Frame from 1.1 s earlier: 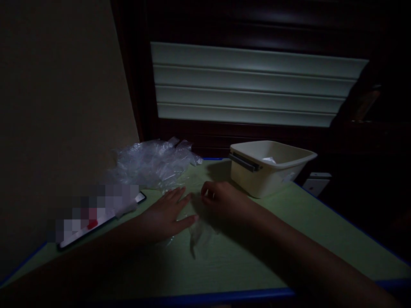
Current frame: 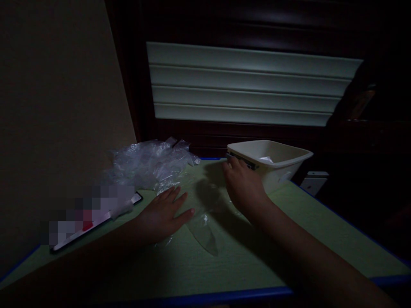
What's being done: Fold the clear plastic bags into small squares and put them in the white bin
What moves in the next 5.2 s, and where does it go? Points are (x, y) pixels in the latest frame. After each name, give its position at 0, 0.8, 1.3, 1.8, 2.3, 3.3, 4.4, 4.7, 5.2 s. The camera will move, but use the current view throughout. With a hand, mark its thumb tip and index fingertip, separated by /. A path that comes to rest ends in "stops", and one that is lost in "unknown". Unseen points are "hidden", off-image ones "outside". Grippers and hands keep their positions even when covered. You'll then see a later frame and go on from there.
left hand: (191, 212)/(186, 195) (187, 208)/(183, 194) (184, 208)/(184, 196) (185, 208)/(182, 195) (184, 208)/(186, 198) (171, 216)/(182, 210) (185, 218)/(183, 225) (180, 223)/(182, 227) (176, 231)/(186, 221)
right hand: (232, 174)/(222, 171) (201, 199)/(219, 218) (187, 205)/(189, 190) (204, 185)/(207, 173) (213, 229)/(207, 207) (200, 213)/(201, 222) (191, 232)/(193, 215) (200, 263)/(188, 227) (198, 221)/(194, 228)

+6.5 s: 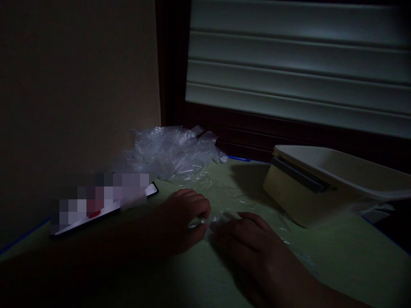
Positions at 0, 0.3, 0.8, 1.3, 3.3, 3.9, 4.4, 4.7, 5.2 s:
clear plastic bag: (225, 224) (225, 224) (225, 225) (227, 226) (230, 228) (229, 236) stops
left hand: (200, 223)/(205, 225) (201, 220)/(208, 226) (201, 220)/(208, 229) (207, 240)/(204, 248) (211, 253)/(205, 258) (211, 249)/(204, 259) (212, 254)/(205, 260) (215, 245)/(214, 246) (206, 236)/(208, 240)
right hand: (231, 248)/(207, 240) (230, 252)/(213, 249) (228, 259)/(206, 249) (236, 262)/(214, 248) (230, 259)/(225, 274) (233, 287)/(217, 263) (231, 257)/(229, 269) (234, 240)/(228, 242) (239, 231)/(237, 194)

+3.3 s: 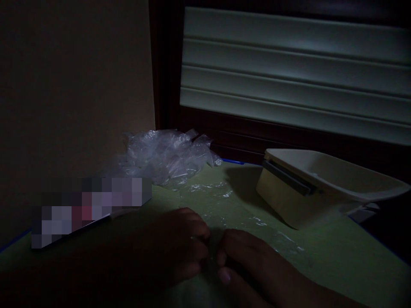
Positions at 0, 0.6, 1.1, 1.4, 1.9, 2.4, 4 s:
left hand: (205, 259)/(198, 265) (204, 255)/(197, 266) (206, 260)/(199, 267) (208, 251)/(208, 252) (200, 242)/(201, 246) unknown
right hand: (222, 266)/(218, 282) (227, 294)/(211, 269) (224, 263)/(222, 275) (227, 245)/(222, 247) (232, 236)/(230, 198) (227, 262)/(224, 231) (234, 256)/(218, 259)

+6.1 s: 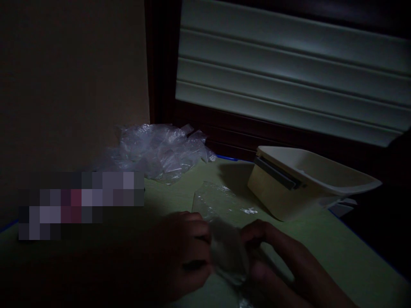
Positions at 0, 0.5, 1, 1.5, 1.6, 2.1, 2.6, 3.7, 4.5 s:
left hand: (212, 262)/(204, 272) (211, 276)/(195, 274) (211, 284)/(207, 277) (209, 278)/(205, 277) (212, 281)/(208, 277) (211, 290)/(211, 282) (216, 294)/(213, 282) (216, 301)/(215, 283) outside/(218, 286)
right hand: (246, 269)/(241, 254) (237, 250)/(235, 258) (242, 244)/(224, 223) (247, 284)/(224, 228) (241, 271)/(225, 222) (254, 282)/(254, 281) outside (237, 232)/(242, 240) (244, 240)/(233, 240)

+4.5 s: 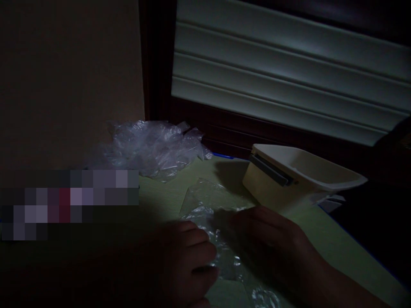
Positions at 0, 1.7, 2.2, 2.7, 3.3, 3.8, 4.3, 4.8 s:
clear plastic bag: (220, 241) (212, 239) (213, 237) (213, 235) (212, 236) (212, 233) stops
left hand: (212, 302)/(213, 280) (216, 289)/(209, 276) (208, 295)/(206, 282) unknown
right hand: (238, 236)/(227, 236) (229, 240)/(214, 236) (243, 300)/(232, 302) (239, 299)/outside outside/(224, 297) (233, 262)/(230, 271) (222, 256)/(230, 269) (222, 251)/(227, 261)

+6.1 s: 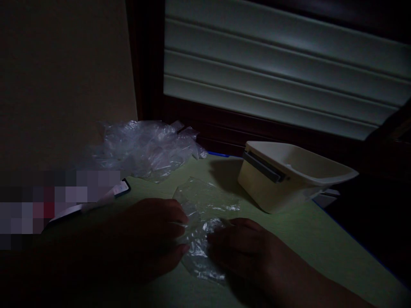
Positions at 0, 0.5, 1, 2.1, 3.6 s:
clear plastic bag: (204, 231) (201, 239) (206, 253) (213, 251) (212, 262)
left hand: (182, 239)/(183, 241) (185, 248)/(188, 243) (183, 221)/(185, 226) unknown
right hand: (218, 266)/(204, 262) (217, 262)/(198, 249) (235, 221)/(219, 209) (235, 198)/(235, 191) (237, 226)/(227, 230)

